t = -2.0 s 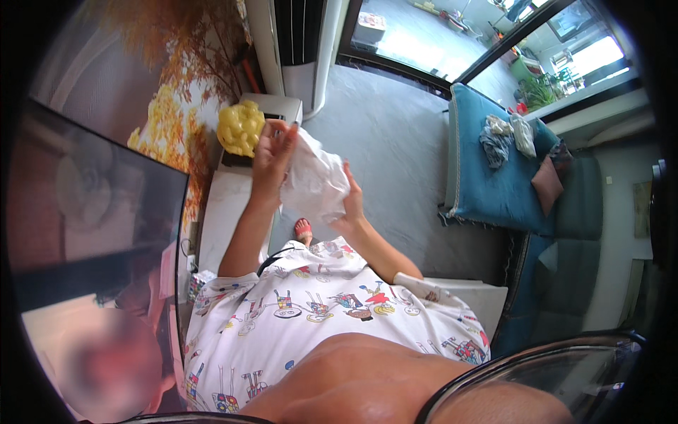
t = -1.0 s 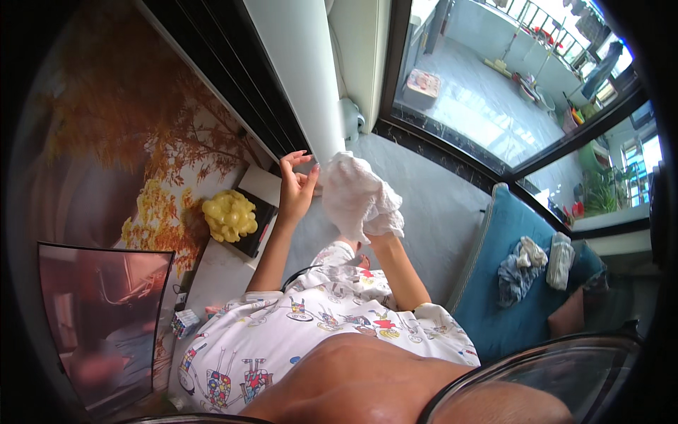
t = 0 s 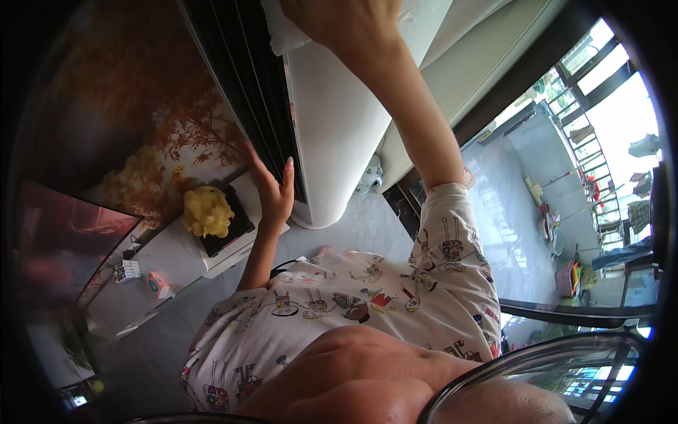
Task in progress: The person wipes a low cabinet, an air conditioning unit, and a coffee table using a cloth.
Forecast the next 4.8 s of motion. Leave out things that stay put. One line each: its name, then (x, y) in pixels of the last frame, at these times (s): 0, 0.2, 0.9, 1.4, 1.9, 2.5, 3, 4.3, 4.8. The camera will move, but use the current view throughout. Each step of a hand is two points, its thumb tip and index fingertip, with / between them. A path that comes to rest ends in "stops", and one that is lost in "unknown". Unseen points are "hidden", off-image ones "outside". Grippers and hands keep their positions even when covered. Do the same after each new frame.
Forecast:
white cleaning cloth: (288, 30) (298, 56) outside (316, 100) outside outside outside outside (332, 147)
left hand: (289, 165)/(246, 145) (279, 166)/(237, 150) (257, 135)/(213, 117) (194, 366)/(88, 393) unknown
right hand: outside (294, 77)/(289, 36) unknown

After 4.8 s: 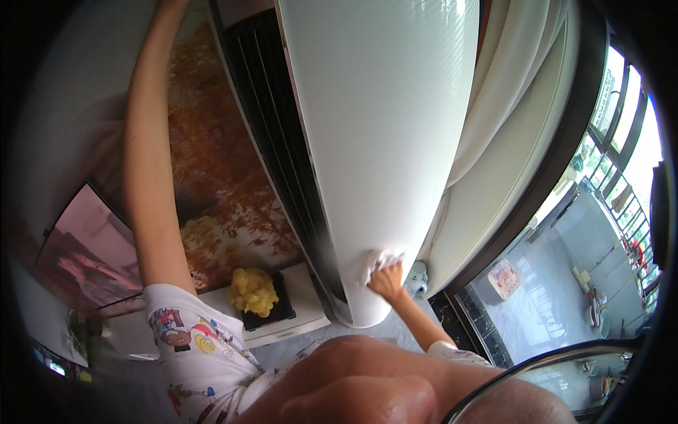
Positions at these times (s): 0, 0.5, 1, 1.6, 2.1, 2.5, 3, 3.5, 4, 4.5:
white cleaning cloth: (381, 263) (354, 238) (397, 235) (415, 233) (416, 228) (419, 222) (419, 219) (392, 238) (434, 205) (327, 174)
right hand: (366, 275)/(371, 253) (342, 261)/(347, 236) (383, 244)/(411, 215) (382, 238)/(423, 206) (387, 230)/(423, 203) (394, 224)/(420, 201) (394, 216)/(429, 192) (367, 248)/(373, 218) (387, 219)/(405, 186) (356, 139)/(345, 76)

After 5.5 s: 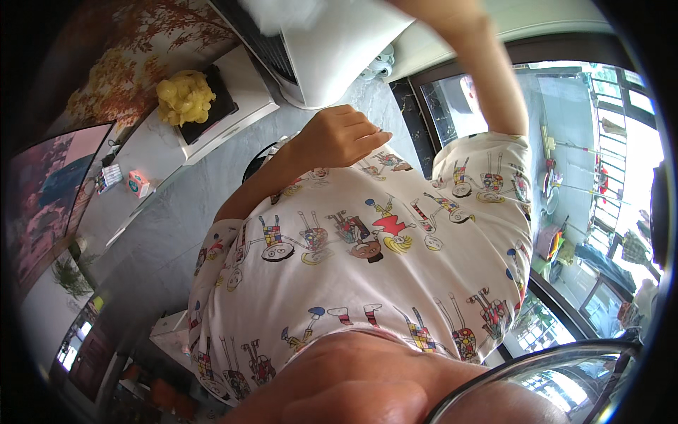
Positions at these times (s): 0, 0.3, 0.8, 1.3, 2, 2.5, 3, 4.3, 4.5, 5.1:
white cleaning cloth: (284, 13) (319, 56) outside outside outside outside (297, 33) (411, 5) outside outside
left hand: (373, 140)/(384, 137) (334, 122)/(348, 115) (260, 79)/(234, 60) (214, 92)/(154, 104) (197, 97)/(133, 123) (190, 98)/(128, 124) (185, 96)/(122, 124) (375, 68)/(359, 30) (394, 58)/(374, 14) (413, 39)/outside
right hand: outside (336, 65)/(317, 61) outside (235, 29)/outside (233, 0)/outside outside (289, 51)/(286, 53) (390, 2)/outside outside outside

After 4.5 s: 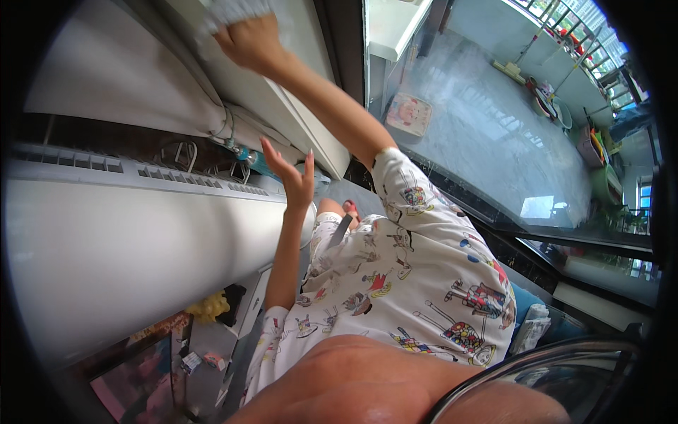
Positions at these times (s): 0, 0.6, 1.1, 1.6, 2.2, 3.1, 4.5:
white cleaning cloth: (231, 15) (298, 48) (322, 71) outside outside (224, 74) (214, 99)
left hand: (314, 154)/(267, 140) (323, 118)/(276, 106) (334, 96)/(274, 86) (339, 104)/(271, 92) (324, 128)/(264, 118) (286, 143)/(244, 135) (336, 189)/(309, 197)
right hand: (221, 40)/(221, 30) (275, 78)/(276, 46) (310, 92)/(304, 75) (305, 94)/(299, 74) (274, 35)/(266, 24) (220, 86)/(214, 59) (213, 102)/(196, 84)

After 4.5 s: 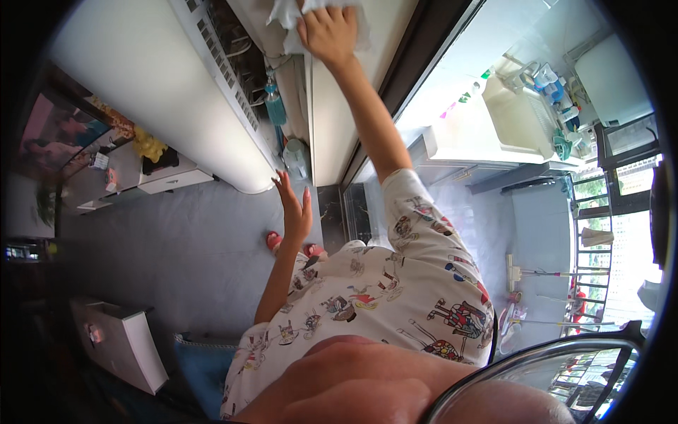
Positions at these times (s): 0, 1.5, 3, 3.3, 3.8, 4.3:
white cleaning cloth: (302, 21) (158, 323) (98, 313) (87, 320) (90, 349) (113, 359)
left hand: (307, 193)/(282, 175) (174, 342)/(178, 332) (105, 328)/(109, 330) (99, 336)/(104, 337) (104, 360)/(108, 358) (127, 396)/(130, 395)
right hand: (300, 23)/outside (143, 298)/(147, 317) (86, 295)/(88, 306) (75, 307)/(78, 316) (78, 338)/(83, 348) (101, 349)/(107, 358)

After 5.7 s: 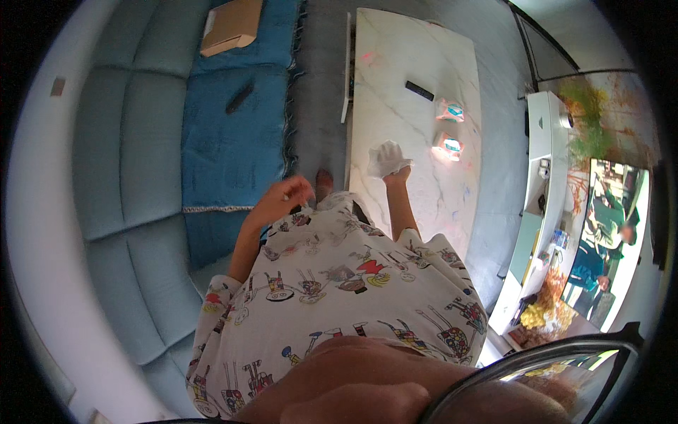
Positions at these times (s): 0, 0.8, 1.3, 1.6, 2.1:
white cleaning cloth: (388, 160) (392, 166) (380, 193) (402, 146) (379, 183)
left hand: (307, 190)/(310, 196) (303, 174)/(307, 173) (320, 133)/(316, 134) (333, 113)/(328, 116) (340, 95)/(334, 95)
right hand: (406, 157)/(396, 146) (414, 177)/(411, 159) (396, 199)/(399, 187) (414, 153)/(415, 139) (387, 196)/(395, 183)

